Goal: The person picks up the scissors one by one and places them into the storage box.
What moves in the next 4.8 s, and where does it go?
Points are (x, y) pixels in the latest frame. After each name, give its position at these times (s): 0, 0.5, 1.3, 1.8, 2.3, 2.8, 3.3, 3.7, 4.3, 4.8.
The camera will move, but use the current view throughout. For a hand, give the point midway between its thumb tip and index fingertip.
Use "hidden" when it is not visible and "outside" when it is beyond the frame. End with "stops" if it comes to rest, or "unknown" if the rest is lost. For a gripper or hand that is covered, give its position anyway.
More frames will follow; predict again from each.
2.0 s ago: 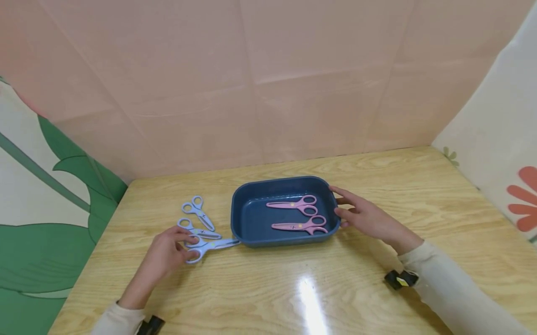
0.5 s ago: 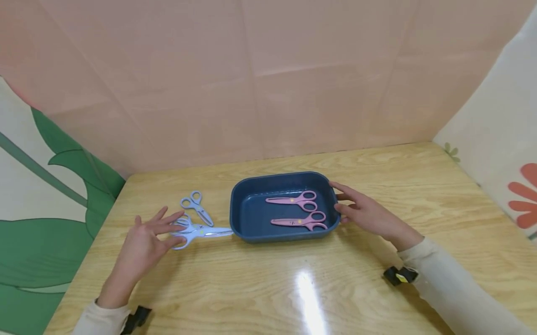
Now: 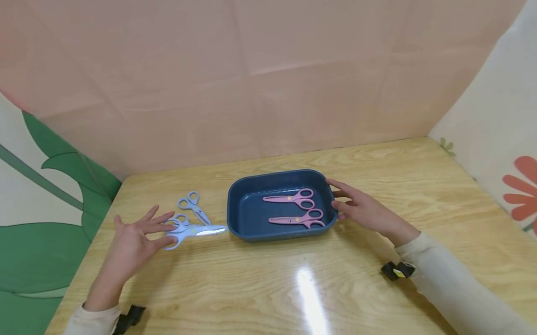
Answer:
light blue scissors: (193, 231) (203, 224) (232, 214) (246, 210) (254, 208) (259, 208) (259, 211) (260, 215) stops
left hand: (186, 236) (198, 229) (227, 219) (241, 215) (251, 211) (256, 211) (257, 214) stops

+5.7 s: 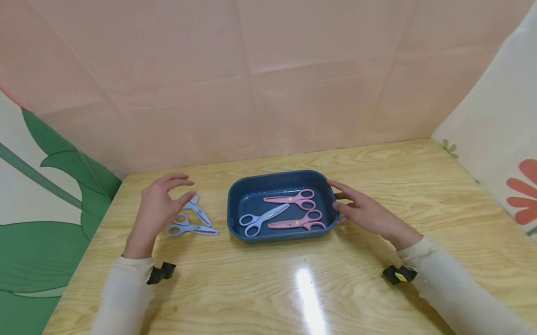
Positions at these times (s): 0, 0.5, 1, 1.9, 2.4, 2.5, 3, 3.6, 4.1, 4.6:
light blue scissors: (191, 228) (191, 228) (191, 228) (191, 228) (192, 224) (193, 223) (199, 219) (197, 214) (198, 212) (199, 205)
left hand: (203, 189) (186, 206) (186, 225) (189, 227) (190, 218) (191, 218) (196, 220) (194, 215) (194, 213) (195, 210)

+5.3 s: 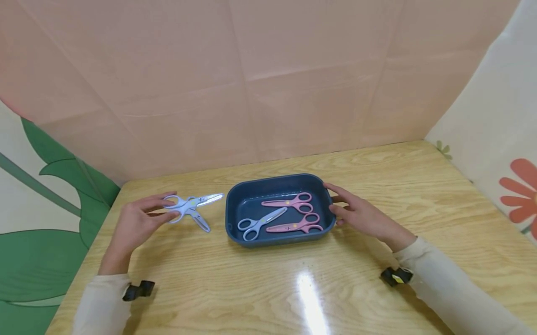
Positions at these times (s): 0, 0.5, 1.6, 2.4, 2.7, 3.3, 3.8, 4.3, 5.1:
light blue scissors: (191, 204) (207, 205) (238, 204) (252, 206) (254, 205) (258, 206) (263, 209) stops
left hand: (187, 210) (204, 210) (236, 205) (250, 208) (251, 206) (255, 206) (246, 199) (218, 189) (194, 198)

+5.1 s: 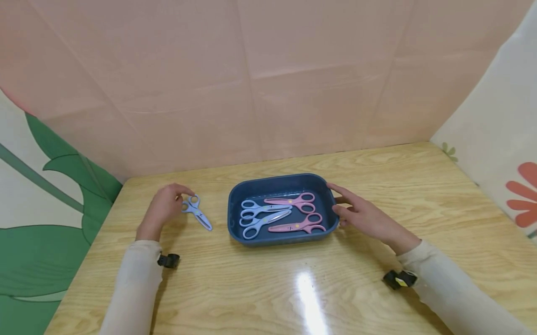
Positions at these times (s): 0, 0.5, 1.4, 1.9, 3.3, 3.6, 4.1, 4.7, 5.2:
light blue scissors: (196, 210) (196, 212) (200, 213) (201, 207) (206, 199) (205, 195) (202, 193) (201, 190) (216, 191)
left hand: (196, 196) (199, 207) (197, 215) (198, 206) (205, 199) (204, 197) (199, 194) (198, 192) (211, 194)

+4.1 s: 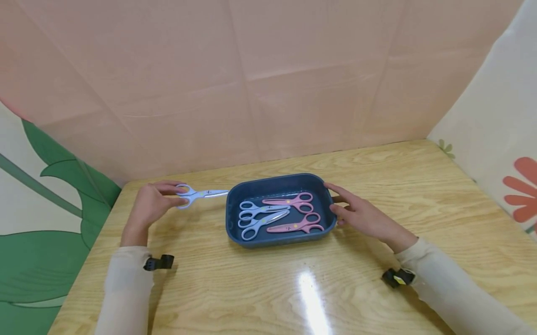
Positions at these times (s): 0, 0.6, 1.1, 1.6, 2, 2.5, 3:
light blue scissors: (199, 195) (198, 192) (212, 193) (228, 198) (237, 203) (243, 212) (255, 220)
left hand: (197, 196) (196, 194) (209, 196) (224, 201) (233, 205) (241, 213) (253, 223)

